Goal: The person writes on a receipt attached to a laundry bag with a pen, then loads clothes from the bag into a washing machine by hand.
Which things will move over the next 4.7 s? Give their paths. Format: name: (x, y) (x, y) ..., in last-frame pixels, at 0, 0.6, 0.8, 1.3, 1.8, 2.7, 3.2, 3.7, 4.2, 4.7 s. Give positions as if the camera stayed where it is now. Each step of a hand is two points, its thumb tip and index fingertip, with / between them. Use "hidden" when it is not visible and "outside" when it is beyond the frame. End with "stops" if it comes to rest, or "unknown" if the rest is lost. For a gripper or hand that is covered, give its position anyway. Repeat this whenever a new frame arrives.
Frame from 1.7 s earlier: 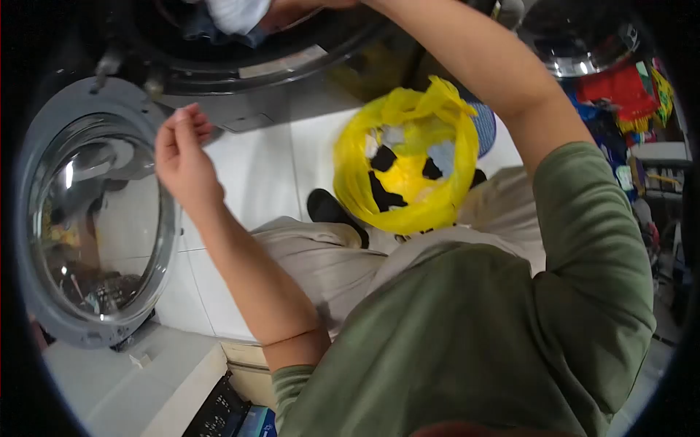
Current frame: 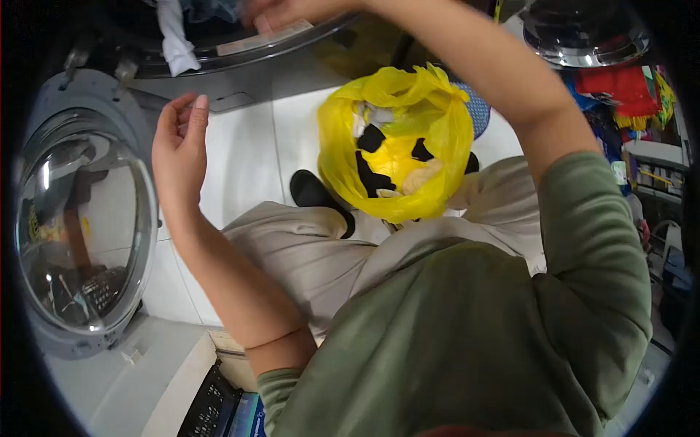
yellow plastic laundry bag: (396, 144) (398, 159) (402, 157) (395, 158) stops
cream garment: (421, 177) (418, 183) (418, 173) (415, 87) (150, 11) hidden hidden hidden hidden hidden
grey garment: (375, 115) (375, 115) (375, 115) (375, 115) (375, 115) (374, 110) (279, 95) hidden hidden hidden
left hand: (214, 95)/(206, 96) (388, 246)/(395, 234) (393, 251)/(399, 244) (400, 123)/(366, 73) (171, 92)/(171, 86) (314, 92)/(295, 77) (189, 82)/(208, 87) (225, 92)/(223, 85) (355, 188)/(347, 185) (343, 154)/(333, 153)
right hand: (293, 76)/(291, 68) (436, 190)/(431, 177) (419, 157)/(417, 151) (443, 30)/(433, 30) outside (373, 86)/(369, 83) (303, 95)/(290, 67) (287, 104)/(278, 104) (409, 183)/(404, 172) (366, 170)/(371, 154)

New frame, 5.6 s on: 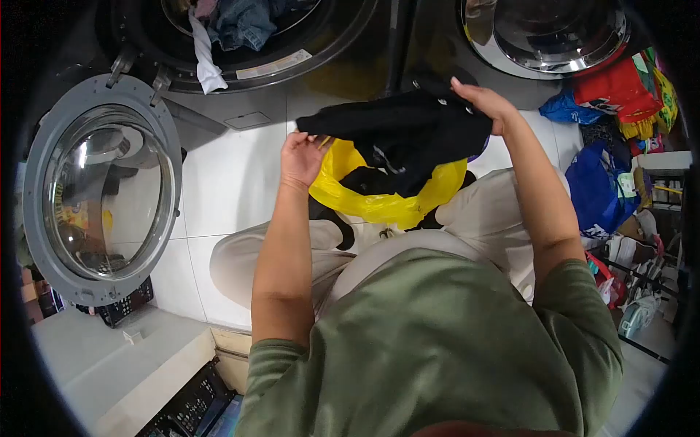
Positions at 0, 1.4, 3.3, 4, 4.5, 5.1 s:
yellow plastic laundry bag: (388, 180) (388, 180) (388, 180) (407, 168) (392, 175) (393, 177)
off-white sock: (389, 204) (389, 204) (389, 204) (389, 204) (397, 203) (348, 173)
left hand: (302, 132)/(304, 135) (279, 116)/(279, 103) unknown
right hand: (452, 78)/(446, 93) (270, 89)/(273, 94) unknown

